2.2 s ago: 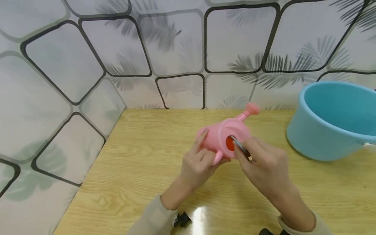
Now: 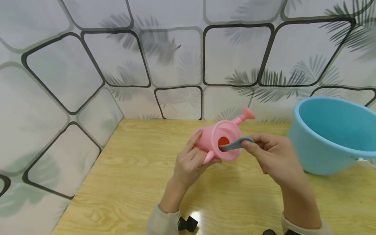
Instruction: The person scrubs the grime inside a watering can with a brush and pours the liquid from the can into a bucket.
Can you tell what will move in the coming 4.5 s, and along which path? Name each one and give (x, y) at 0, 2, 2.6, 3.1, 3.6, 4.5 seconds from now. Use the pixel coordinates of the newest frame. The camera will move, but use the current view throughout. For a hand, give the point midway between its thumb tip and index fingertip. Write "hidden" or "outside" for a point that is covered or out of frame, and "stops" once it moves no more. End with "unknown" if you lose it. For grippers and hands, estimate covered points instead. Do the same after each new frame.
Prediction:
pink watering can: (214, 139) (216, 138) (222, 145) (226, 147) (224, 145) (228, 152)
blue-gray cleaning brush: (232, 146) (231, 141) (236, 150) (241, 151) (244, 154) (249, 159)
left hand: (212, 161) (216, 161) (223, 168) (222, 168) (221, 166) (224, 173)
right hand: (240, 145) (238, 137) (236, 151) (240, 149) unknown

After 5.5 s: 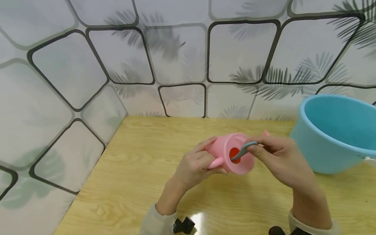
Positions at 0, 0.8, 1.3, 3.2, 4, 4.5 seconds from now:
pink watering can: (226, 152) (225, 149) (221, 148) (215, 143) stops
blue-gray cleaning brush: (241, 152) (241, 153) (234, 150) hidden (227, 147) (229, 149)
left hand: (220, 170) (216, 168) (213, 167) (209, 161) stops

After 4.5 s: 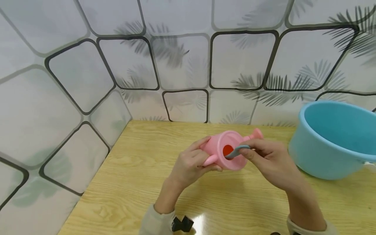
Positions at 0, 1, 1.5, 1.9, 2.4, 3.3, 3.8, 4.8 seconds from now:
blue-gray cleaning brush: (234, 153) (235, 152) (232, 153) (231, 152) (230, 152) (235, 148) (235, 148) (243, 151)
left hand: (216, 168) (217, 168) (217, 169) (216, 168) (214, 168) (217, 164) (218, 164) (224, 169)
right hand: (237, 153) (235, 152) (233, 154) (231, 155) (230, 154) (236, 148) (236, 143) (248, 142)

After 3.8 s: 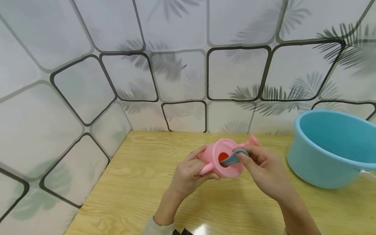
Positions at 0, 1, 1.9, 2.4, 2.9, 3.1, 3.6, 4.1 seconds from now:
pink watering can: (217, 157) (223, 161) (218, 151) (220, 150) (217, 148) (219, 148) (223, 145) (216, 144)
blue-gray cleaning brush: (231, 159) (239, 162) (239, 155) (235, 157) (235, 153) (236, 152) (238, 151) (234, 150)
left hand: (215, 176) (221, 181) (217, 175) (220, 174) (217, 173) (219, 173) (219, 166) (216, 166)
right hand: (233, 155) (243, 154) (253, 155) (249, 156) (249, 155) (254, 154) (254, 152) (245, 150)

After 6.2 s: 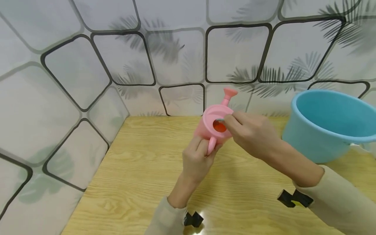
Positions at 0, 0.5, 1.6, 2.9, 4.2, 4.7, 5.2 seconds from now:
pink watering can: (213, 124) (210, 123) (211, 126) (211, 122) (212, 137) (211, 133) (202, 125)
blue-gray cleaning brush: (220, 120) (219, 119) hidden (222, 117) (226, 121) (226, 112) (213, 117)
left hand: (215, 147) (213, 145) (216, 147) (214, 144) (222, 159) (221, 158) (211, 147)
right hand: (229, 121) (226, 121) (228, 114) (227, 108) (232, 120) (229, 119) (219, 117)

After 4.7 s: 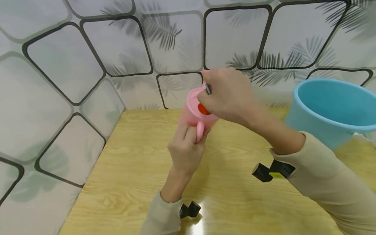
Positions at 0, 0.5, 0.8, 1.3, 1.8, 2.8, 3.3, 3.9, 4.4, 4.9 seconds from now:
pink watering can: (196, 110) (191, 104) (190, 101) (186, 99) (191, 104) (208, 117) (207, 117) (202, 115) (203, 115) (209, 118)
blue-gray cleaning brush: (208, 90) (199, 95) (200, 90) (199, 86) (205, 94) (225, 123) (226, 122) (218, 119) (220, 116) (222, 116)
left hand: (203, 133) (198, 124) (195, 121) (191, 119) (198, 125) (205, 135) (205, 134) (198, 131) (201, 132) (205, 135)
right hand: (211, 96) (205, 95) (204, 90) (201, 89) (207, 96) (237, 122) (238, 122) (218, 117) (220, 117) (225, 115)

